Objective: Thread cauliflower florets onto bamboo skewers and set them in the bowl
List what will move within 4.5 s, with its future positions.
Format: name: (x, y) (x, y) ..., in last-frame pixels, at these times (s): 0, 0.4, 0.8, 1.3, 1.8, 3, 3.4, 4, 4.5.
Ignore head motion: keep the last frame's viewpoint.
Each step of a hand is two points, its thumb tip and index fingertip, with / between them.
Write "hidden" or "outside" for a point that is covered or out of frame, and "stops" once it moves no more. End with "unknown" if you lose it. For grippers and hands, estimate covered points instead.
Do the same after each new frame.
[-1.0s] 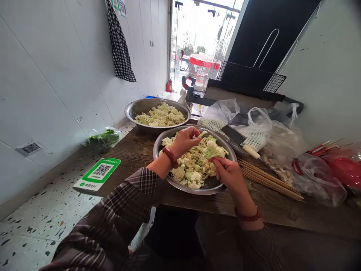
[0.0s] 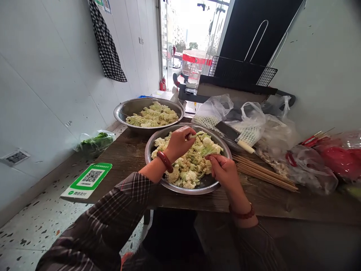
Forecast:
bamboo skewer with cauliflower: (209, 148) (210, 148) (211, 148) (210, 149) (211, 147) (222, 145) (217, 145) (208, 149) (207, 149)
small cauliflower floret: (193, 136) (195, 135) (204, 138) (205, 141) (211, 142) (223, 138) (219, 139) hidden hidden
thin-stemmed cauliflower floret: hidden hidden hidden hidden hidden (196, 141) (193, 135) (189, 132) (191, 130)
left hand: (192, 139)/(195, 138) (195, 138)/(196, 138) (204, 142)/(203, 141) (204, 141)/(200, 144) (198, 134)/(200, 140) (197, 147)/(195, 150) (196, 138)/(194, 132) (193, 133)/(189, 130) (195, 131)/(195, 130)
right hand: (209, 157)/(204, 160) (211, 155)/(205, 159) (211, 155)/(205, 158) (209, 157)/(204, 161) (213, 156)/(207, 159) (220, 154)/(213, 154) (217, 155)/(210, 155) (208, 159)/(202, 161) (208, 159)/(203, 161)

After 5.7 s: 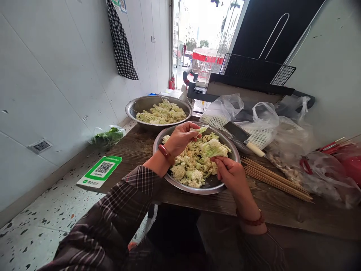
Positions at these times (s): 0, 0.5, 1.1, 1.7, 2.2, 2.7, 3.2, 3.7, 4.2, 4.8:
bamboo skewer with cauliflower: (215, 149) (215, 149) (215, 150) (216, 150) (216, 150) (216, 149) (215, 149) (215, 149) (216, 146) (227, 143)
thin-stemmed cauliflower floret: (200, 131) (200, 131) (202, 133) (203, 133) (204, 133) (209, 137) (209, 137) (209, 137) (208, 137) (222, 132)
left hand: (201, 133)/(198, 129) (202, 133)/(199, 129) (204, 136)/(203, 133) (204, 134)/(199, 132) (204, 137)/(201, 135) (209, 141)/(205, 140) (210, 138)/(206, 141) (209, 137)/(205, 141) (203, 128)/(204, 132) (200, 151)/(201, 153)
right hand: (215, 160)/(209, 161) (214, 160)/(208, 161) (216, 160)/(210, 162) (216, 160)/(210, 161) (216, 160)/(211, 162) (217, 159)/(211, 162) (215, 160)/(209, 161) (215, 161)/(210, 160) (218, 158)/(212, 159) (228, 155)/(221, 155)

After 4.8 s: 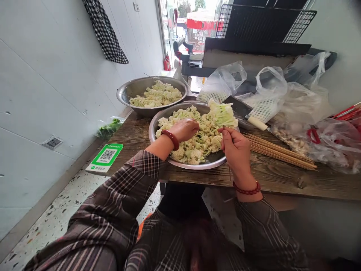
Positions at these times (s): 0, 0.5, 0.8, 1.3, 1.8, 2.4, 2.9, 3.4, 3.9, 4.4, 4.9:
bamboo skewer with cauliflower: (222, 117) (223, 116) (223, 116) (223, 117) (225, 117) (224, 117) (223, 117) (239, 113) (242, 113) (231, 114) (223, 115)
large cauliflower floret: hidden hidden hidden hidden (199, 112) (200, 108) (197, 101) (207, 111) (218, 125) (204, 111) (196, 109)
left hand: (196, 131)/(199, 133) (195, 139)/(200, 142) (196, 142)/(198, 145) (196, 140)/(197, 143) (200, 116)/(196, 116) (194, 110)/(194, 108) (192, 105)/(189, 105) (203, 115)/(198, 114) (208, 128)/(206, 125) (201, 112)/(196, 114) (195, 107)/(193, 105)
right hand: (224, 130)/(217, 131) (224, 130)/(217, 131) (225, 130)/(217, 131) (225, 130)/(217, 131) (225, 130)/(218, 131) (224, 131)/(217, 132) (223, 131)/(217, 131) (225, 128)/(228, 128) (222, 131)/(230, 128) (222, 130)/(223, 132) (224, 132)/(216, 132)

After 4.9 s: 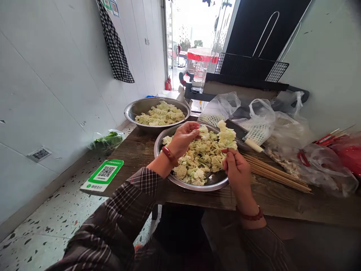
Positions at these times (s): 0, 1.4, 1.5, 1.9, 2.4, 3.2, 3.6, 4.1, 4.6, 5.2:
bamboo skewer with cauliflower: (227, 139) (209, 145) (209, 145) (209, 145) (210, 145) (211, 148) stops
left hand: (202, 130)/(200, 127) (199, 127)/(195, 125) (198, 127)/(195, 125) (201, 129)/(198, 127) (202, 131)/(200, 127) (203, 134)/(204, 133) (202, 132)/(200, 130) (202, 133)/(200, 134) stops
right hand: (228, 153)/(220, 153) (214, 160)/(210, 157) (214, 160)/(210, 157) (214, 160)/(211, 156) (215, 160)/(210, 156) (215, 161)/(211, 159) (214, 161)/(211, 158) (217, 162)/(213, 161) stops

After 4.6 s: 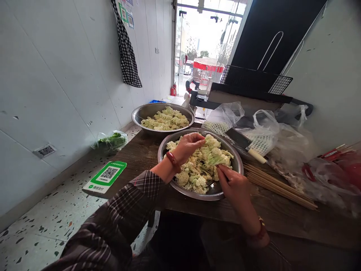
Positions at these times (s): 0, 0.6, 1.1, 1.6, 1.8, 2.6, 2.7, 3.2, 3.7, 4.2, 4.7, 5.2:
bamboo skewer with cauliflower: (213, 157) (214, 158) (213, 158) (213, 157) (213, 157) (217, 149) (217, 145) (222, 137) (226, 136) (223, 136) (221, 136) (215, 141)
large cauliflower floret: (210, 142) (211, 142) (210, 142) (211, 142) (211, 141) (215, 134) (215, 130) (221, 121) (226, 123) (223, 123) (219, 124) (213, 127)
left hand: (209, 142)/(205, 142) (208, 143)/(206, 143) (207, 144)/(206, 144) (208, 143)/(206, 144) (207, 144)/(206, 145) (216, 139)/(212, 134) (217, 136)/(213, 129) (220, 119)/(216, 119) (235, 140)/(229, 137) (231, 141)/(227, 143) (229, 138)/(226, 139) (217, 130)/(216, 131)
right hand: (218, 170)/(214, 169) (220, 172)/(216, 169) (218, 171)/(214, 170) (218, 171)/(214, 172) (218, 170)/(214, 172) (218, 162)/(213, 162) (217, 158)/(212, 159) (223, 156)/(217, 151) (226, 158)/(221, 151) (225, 159)/(217, 154) (224, 159)/(218, 154) (220, 161)/(214, 157)

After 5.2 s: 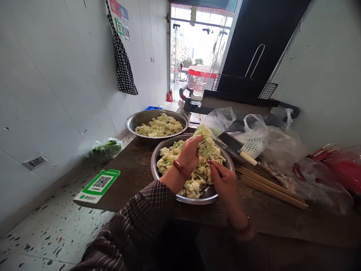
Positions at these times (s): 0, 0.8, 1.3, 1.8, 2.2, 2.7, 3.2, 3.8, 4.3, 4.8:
large cauliflower floret: (202, 133) (203, 133) (202, 134) (199, 134) (201, 134) (205, 135) (206, 136) (211, 136) stops
left hand: (206, 136)/(206, 136) (209, 140)/(206, 140) (199, 132)/(197, 134) (196, 132)/(193, 134) (198, 133)/(195, 136) (203, 136)/(199, 137) (205, 135)/(201, 137) (215, 143)/(214, 144) (211, 142)/(209, 141) (213, 144)/(211, 143)

